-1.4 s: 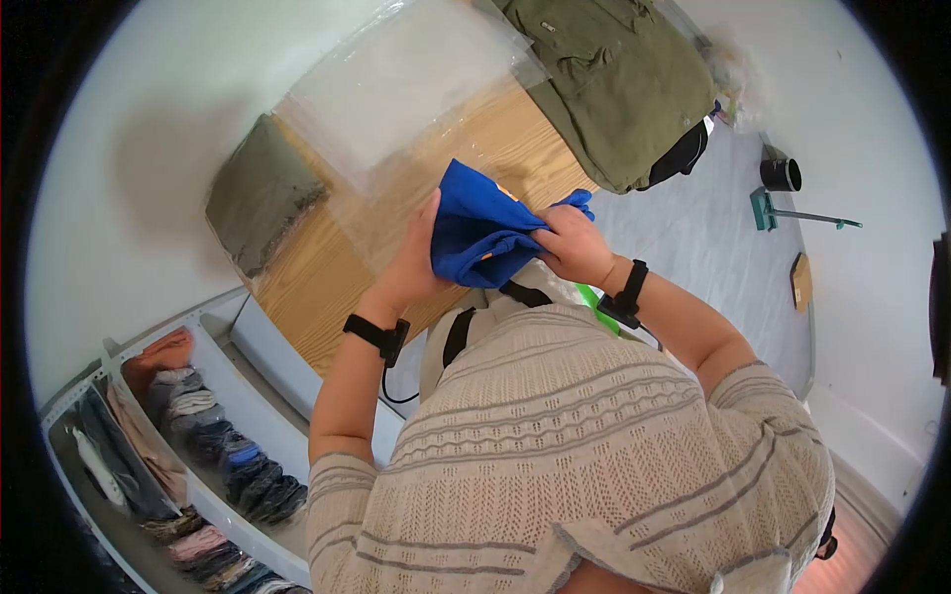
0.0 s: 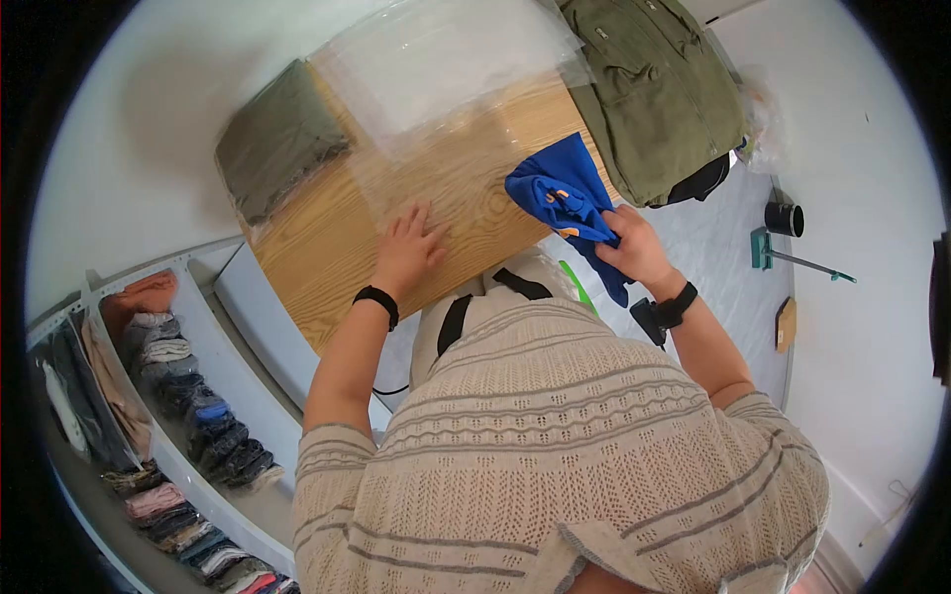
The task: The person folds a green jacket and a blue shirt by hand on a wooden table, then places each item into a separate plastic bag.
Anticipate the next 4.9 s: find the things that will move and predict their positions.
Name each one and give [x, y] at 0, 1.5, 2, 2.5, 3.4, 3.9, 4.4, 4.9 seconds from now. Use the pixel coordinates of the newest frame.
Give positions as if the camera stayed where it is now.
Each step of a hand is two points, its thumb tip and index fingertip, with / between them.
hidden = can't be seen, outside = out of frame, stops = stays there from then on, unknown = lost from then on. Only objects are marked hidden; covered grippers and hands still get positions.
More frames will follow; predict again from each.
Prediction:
blue shirt: [568, 200] [505, 151] [508, 129] [511, 150] [499, 152] [501, 159] [520, 162] [538, 168]
clear plastic bag: [438, 178] [468, 125] [516, 145] [493, 142] [511, 145] [502, 162] [516, 165] [537, 161]
left hand: [438, 251]/[437, 216] [513, 202]/[539, 155] [527, 237]/[563, 191] [489, 213]/[512, 163] [485, 244]/[509, 211] [466, 249]/[447, 226] [488, 247]/[485, 258] [511, 121]/[514, 112]
right hand: [603, 246]/[604, 229] [532, 191]/[538, 172] [513, 151]/[526, 149] [506, 152]/[516, 155] [525, 168]/[534, 162] [534, 171]/[537, 170] [558, 172]/[545, 172] [567, 182]/[554, 186]

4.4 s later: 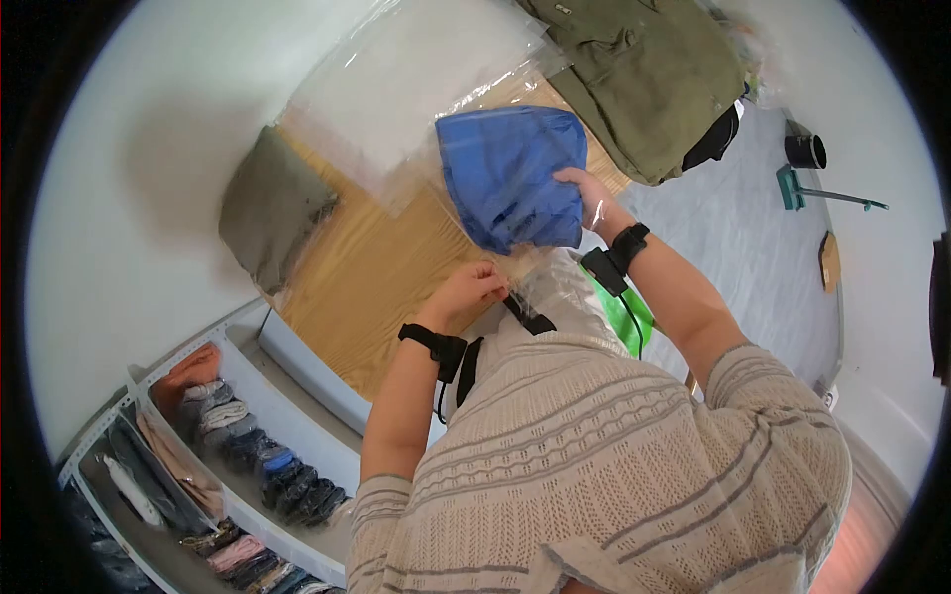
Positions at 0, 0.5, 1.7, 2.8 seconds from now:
blue shirt: [513, 175] [532, 178] [546, 203] [489, 152]
clear plastic bag: [508, 181] [529, 172] [537, 197] [498, 169]
left hand: [500, 273]/[500, 284] [488, 138]/[490, 126] [493, 260]/[482, 277] [523, 291]/[524, 309]
right hand: [555, 177]/[542, 179] [568, 184]/[557, 189] [584, 240]/[556, 225] [504, 194]/[483, 185]

